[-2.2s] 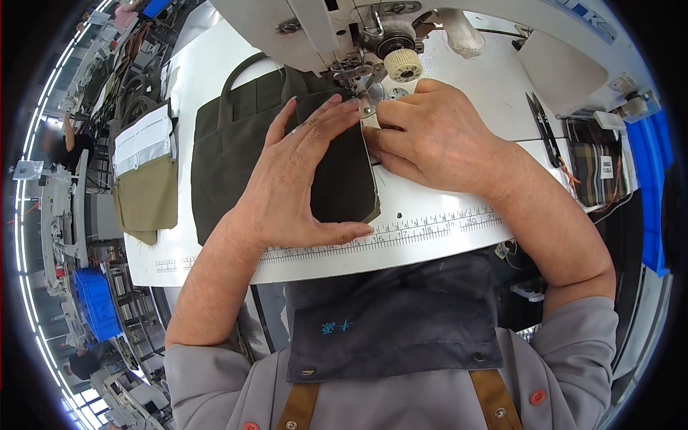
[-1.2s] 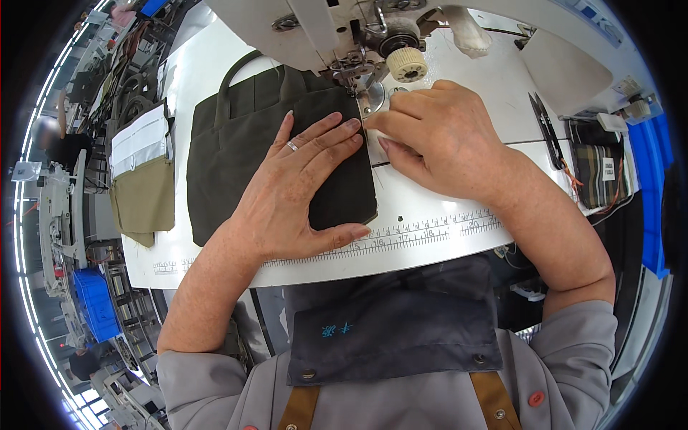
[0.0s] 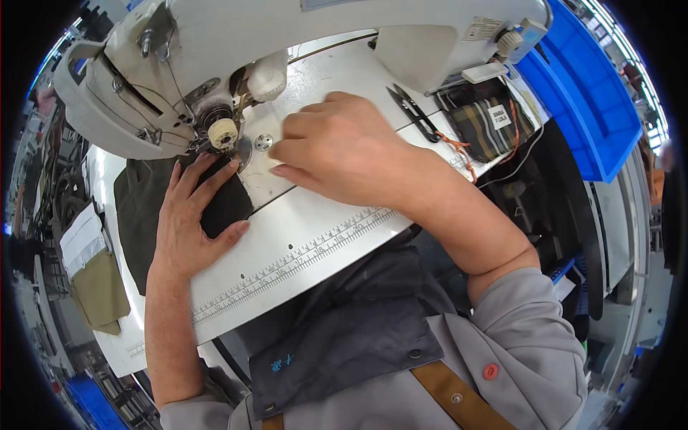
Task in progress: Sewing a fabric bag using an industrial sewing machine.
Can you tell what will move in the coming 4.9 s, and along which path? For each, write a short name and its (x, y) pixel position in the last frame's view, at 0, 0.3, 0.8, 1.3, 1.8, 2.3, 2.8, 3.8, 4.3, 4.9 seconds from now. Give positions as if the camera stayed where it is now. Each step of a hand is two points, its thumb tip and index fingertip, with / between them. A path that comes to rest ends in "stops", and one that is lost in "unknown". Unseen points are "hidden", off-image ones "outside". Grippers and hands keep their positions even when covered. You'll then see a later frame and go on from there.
dark olive fabric bag with handles: (177, 213) (178, 212) (177, 215) (176, 222) (177, 226) (177, 229) (175, 227) (173, 204) stops
left hand: (243, 225)/(233, 162) (241, 222)/(233, 164) (234, 225)/(229, 185) (225, 233)/(226, 199) (220, 234)/(216, 205) (217, 234)/(214, 204) (222, 232)/(224, 198) (239, 215)/(236, 207) (249, 229)/(243, 224) (239, 215)/(239, 209)
right hand: (289, 169)/(300, 159) (470, 121)/(471, 113) (474, 114)/(479, 98) (468, 128)/(472, 99) (462, 135)/(471, 101) (460, 131)/(470, 100) (475, 116)/(485, 96) (275, 203)/(268, 188) (275, 203)/(272, 191) (271, 202)/(251, 187)

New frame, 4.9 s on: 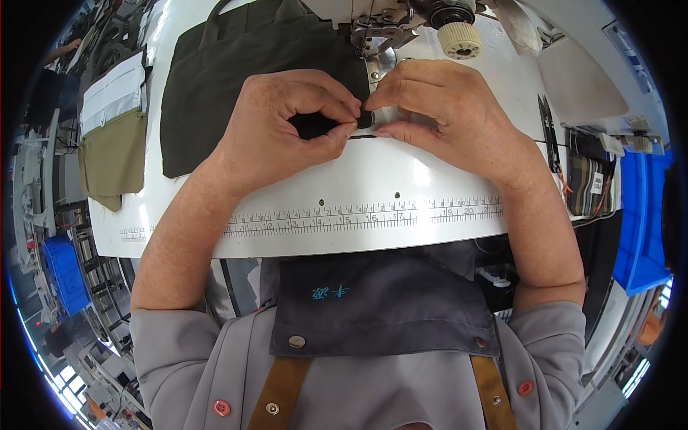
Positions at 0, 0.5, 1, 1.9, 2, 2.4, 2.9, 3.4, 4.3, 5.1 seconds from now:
left hand: (343, 128)/(347, 121) (339, 120)/(345, 110) (334, 130)/(343, 118) (334, 129)/(344, 119) (333, 129)/(344, 119) (328, 115)/(340, 110) (332, 115)/(343, 112) (331, 107)/(328, 103) (336, 108)/(326, 118) (330, 107)/(344, 94)
right hand: (388, 131)/(378, 104) (376, 121)/(376, 108) (377, 120)/(378, 107) (372, 122)/(375, 109) (373, 120)/(375, 108) (368, 114)/(366, 90) (367, 107)/(368, 88) (367, 96)/(362, 85) (378, 103)/(378, 90) (369, 99)/(369, 87)

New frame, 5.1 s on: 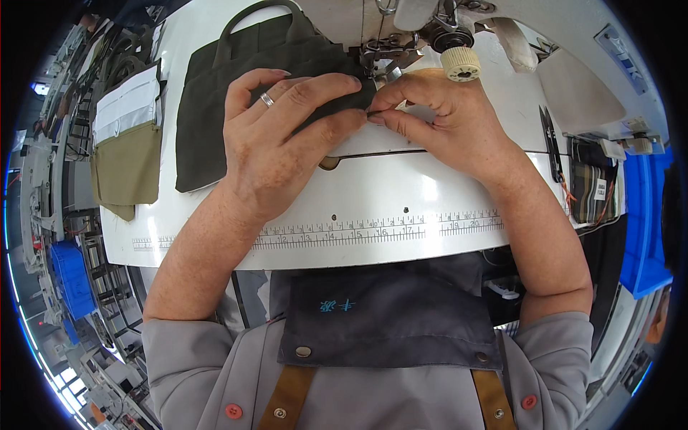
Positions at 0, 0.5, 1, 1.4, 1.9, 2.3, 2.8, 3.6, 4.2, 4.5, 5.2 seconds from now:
dark olive fabric bag with handles: (269, 91) (272, 90) (271, 90) (271, 90) (271, 90) (274, 91) (274, 93) (264, 71) (259, 61) (255, 62) (255, 139)
left hand: (340, 127)/(354, 114) (337, 124)/(355, 112) (344, 126)/(339, 121) (347, 130)/(341, 124) (343, 134)/(351, 132) (345, 135)/(349, 137) (337, 150)/(351, 140) (322, 121)/(369, 112) (315, 84)/(365, 75) (314, 86)/(363, 74) (345, 132)/(358, 97)
right hand: (376, 119)/(376, 107) (377, 119)/(375, 104) (375, 122)/(376, 107) (376, 123)/(377, 107) (374, 132)/(377, 112) (377, 130)/(378, 118) (389, 145)/(387, 136) (392, 124)/(385, 110) (393, 113)/(384, 88) stops

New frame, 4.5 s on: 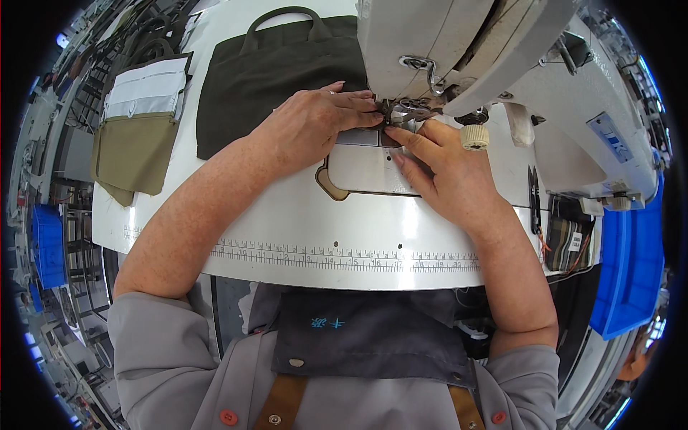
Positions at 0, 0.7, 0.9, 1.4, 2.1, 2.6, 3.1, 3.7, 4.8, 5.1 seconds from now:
dark olive fabric bag with handles: (285, 83) (269, 156) (268, 173) (280, 186) (293, 191) (293, 200) (295, 195) (303, 211) (306, 214) (306, 218)
left hand: (333, 118)/(379, 116) (352, 166)/(369, 135) (353, 168)/(374, 140) (352, 163)/(367, 126) (350, 162)/(362, 117) (370, 179)/(376, 127) (375, 168)/(374, 119) (365, 277)/(386, 200) (340, 279)/(368, 258) (334, 271)/(358, 252)
right hand: (399, 159)/(397, 134) (399, 155)/(396, 133) (397, 157)/(393, 135) (386, 150)/(385, 132) (377, 151)/(377, 131) (397, 152)/(398, 141) (410, 140)/(412, 135) (399, 292)/(405, 287) (360, 299)/(369, 317) (382, 292)/(390, 279)

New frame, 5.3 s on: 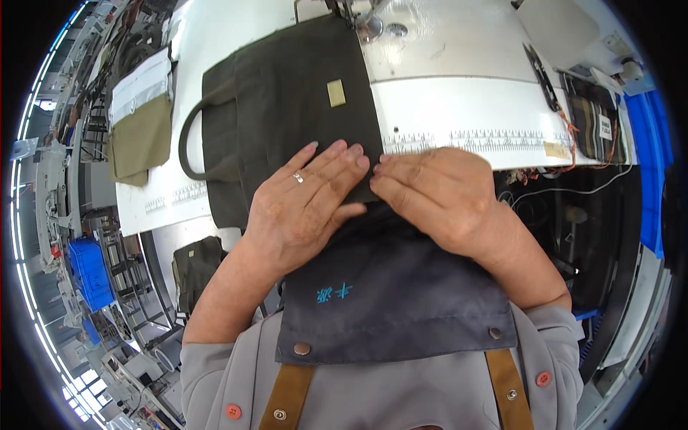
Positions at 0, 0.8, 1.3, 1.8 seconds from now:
dark olive fabric bag with handles: (292, 127) (281, 99) (277, 58) (274, 33)
left hand: (350, 195)/(357, 157) (350, 113)/(357, 56) (342, 57)/(336, 20) (328, 28)/(330, 4)
right hand: (391, 195)/(385, 178) (392, 147)/(396, 148) (374, 92)/(378, 81) (374, 62)/(365, 55)

